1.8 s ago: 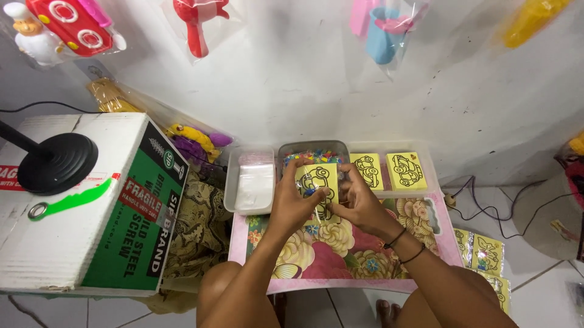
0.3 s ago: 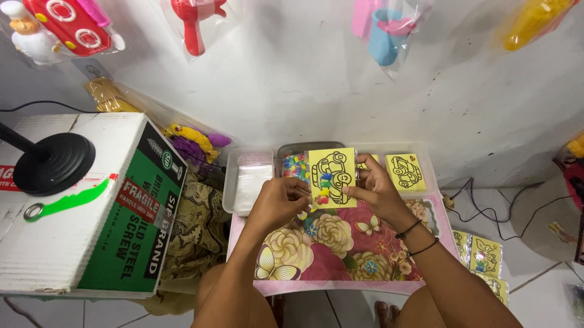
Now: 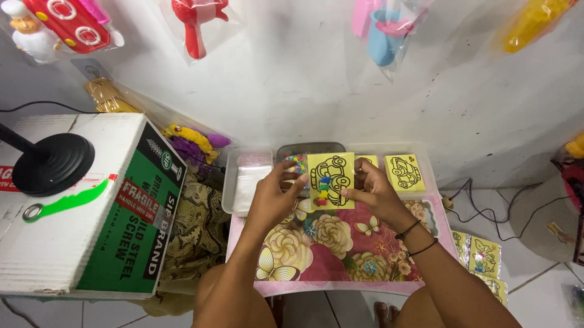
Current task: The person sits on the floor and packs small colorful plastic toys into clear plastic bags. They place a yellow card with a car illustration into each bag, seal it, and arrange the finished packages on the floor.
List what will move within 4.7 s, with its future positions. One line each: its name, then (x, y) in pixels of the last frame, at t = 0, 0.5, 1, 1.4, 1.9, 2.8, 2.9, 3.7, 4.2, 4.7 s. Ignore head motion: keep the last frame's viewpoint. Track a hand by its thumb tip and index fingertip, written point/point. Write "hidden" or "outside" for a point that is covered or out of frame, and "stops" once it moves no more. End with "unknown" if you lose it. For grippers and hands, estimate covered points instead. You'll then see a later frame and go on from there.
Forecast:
bagged yellow car card with colorful pieces: (330, 181) (323, 192) (326, 200) (327, 201) (325, 200) (327, 197) (325, 198) (324, 194) stops
left hand: (308, 178)/(295, 165) (302, 179)/(302, 178) (306, 182)/(305, 181) (303, 178)/(307, 176) (302, 180)/(302, 181) stops
right hand: (339, 192)/(348, 173) (335, 194)/(337, 184) (350, 177)/(347, 176) (352, 175)/(350, 180) (354, 175)/(346, 172) (350, 180)/(347, 173) (347, 183)/(345, 181) (347, 182)/(344, 172) (341, 190)/(340, 160) (342, 180)/(341, 168)

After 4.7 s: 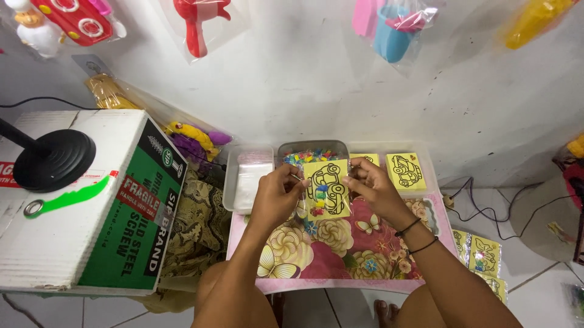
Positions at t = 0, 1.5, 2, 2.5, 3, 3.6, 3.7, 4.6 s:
bagged yellow car card with colorful pieces: (327, 190) (510, 253) outside outside (484, 270) (482, 246) (479, 244) (488, 255)
left hand: (306, 184)/(303, 181) (300, 187)/(298, 182) (284, 193)/(283, 190) (272, 195)/(267, 195) (224, 177)/(216, 175) (253, 173)/(245, 171) (252, 176)/(245, 173) (267, 208)/(264, 204)
right hand: (344, 179)/(343, 168) (535, 250)/(533, 254) outside outside (501, 280)/(501, 272) (478, 248)/(490, 237) (475, 249)/(481, 237) (502, 256)/(500, 243)

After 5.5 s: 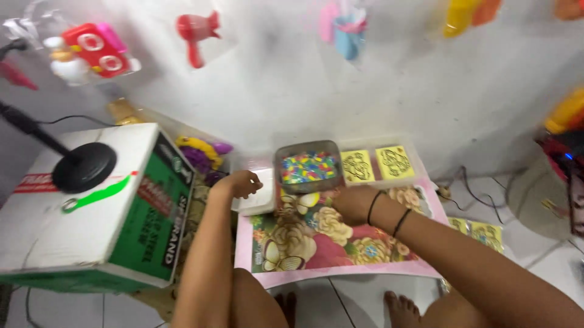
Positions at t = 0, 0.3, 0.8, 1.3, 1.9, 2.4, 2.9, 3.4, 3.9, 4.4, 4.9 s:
clear plastic bag: hidden hidden hidden hidden hidden (289, 184) (298, 173) (351, 189) (355, 189) (360, 187) (355, 190)
left hand: (260, 186)/(259, 185) (254, 183)/(251, 185) (268, 179)/(267, 179) (276, 175)/(272, 175) (294, 180)/(292, 180) (285, 177)/(285, 177) (294, 161)/(297, 159) (335, 203)/(339, 203) (343, 186)/(346, 165) (352, 189)/(348, 194) (343, 185)/(337, 193)
right hand: (340, 222)/(341, 213) (344, 227)/(347, 218) (346, 222)/(356, 219) (352, 215)/(358, 217) (352, 214)/(358, 215) (354, 219)/(360, 218) (346, 207)/(354, 208) (357, 190)/(361, 197) (382, 194)/(383, 198) (381, 182)/(380, 185) (381, 178)/(378, 180)

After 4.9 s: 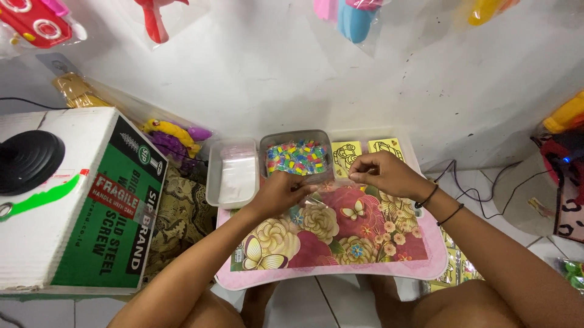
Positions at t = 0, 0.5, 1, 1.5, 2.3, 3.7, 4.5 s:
clear plastic bag: (327, 193) (317, 197) (325, 190) (320, 193) (319, 184) (321, 192) (318, 196)
left hand: (313, 190)/(306, 198) (315, 196)/(315, 201) (312, 191)/(308, 199) (315, 190)/(314, 192) (307, 197)/(315, 176) (310, 203)/(321, 177) (309, 203)/(319, 176)
right hand: (354, 177)/(352, 179) (339, 191)/(326, 190) (337, 201)/(348, 203) (332, 190)/(320, 194) (366, 140)/(346, 159) (365, 167)/(367, 164) (370, 165)/(371, 162)

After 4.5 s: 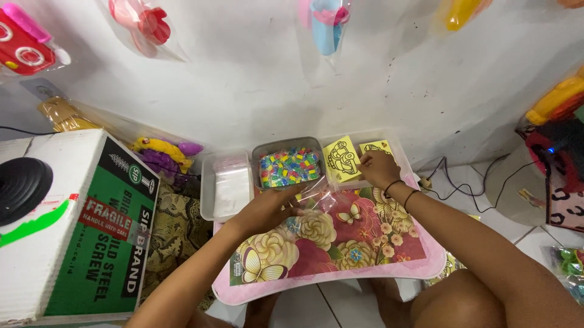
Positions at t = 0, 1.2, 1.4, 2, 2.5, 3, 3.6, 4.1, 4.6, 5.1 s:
clear plastic bag: (309, 202) (312, 201) (308, 199) (304, 195) (305, 191) (311, 185) (313, 181) (313, 185) (311, 191) (307, 191)
yellow card with car drawing: (343, 159) (338, 157) (334, 158) (332, 162) (323, 170) (313, 182) (310, 183) (309, 187) (306, 193) (303, 195)
left hand: (301, 210)/(309, 182) (301, 212)/(303, 183) (300, 212)/(302, 181) (299, 208)/(297, 178) (303, 206)/(298, 176) (306, 207)/(302, 175) (297, 197)/(301, 184) stops
right hand: (360, 168)/(360, 164) (355, 159)/(351, 128) (353, 159)/(351, 131) (352, 159)/(356, 141) (349, 164)/(354, 156) (334, 177)/(337, 166) (339, 170)/(334, 164) (333, 172)/(324, 159) (329, 177)/(320, 168) (333, 163)/(332, 163)

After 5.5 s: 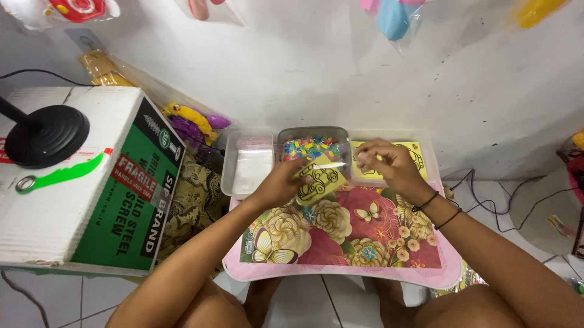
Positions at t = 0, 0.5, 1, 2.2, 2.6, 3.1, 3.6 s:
clear plastic bag: (320, 179) (294, 168) (279, 176) (312, 199) (326, 206) (332, 211) (330, 214)
yellow card with car drawing: (318, 180) (290, 171) (276, 179) (309, 203) (324, 210) (330, 213) (328, 217)
small bunch of colorful plastic pieces: hidden hidden hidden (360, 165) (343, 189) (337, 197) (329, 205)
left hand: (310, 180)/(313, 169) (282, 175)/(283, 162) (269, 180)/(274, 169) (297, 200)/(303, 190) (316, 204)/(323, 194) (322, 207)/(329, 198) (322, 212)/(327, 204)
right hand: (362, 155)/(360, 165) (343, 173)/(330, 150) (333, 181)/(327, 162) (362, 167)/(359, 155) (356, 187)/(356, 174) (341, 196)/(346, 170) (343, 200)/(339, 196)

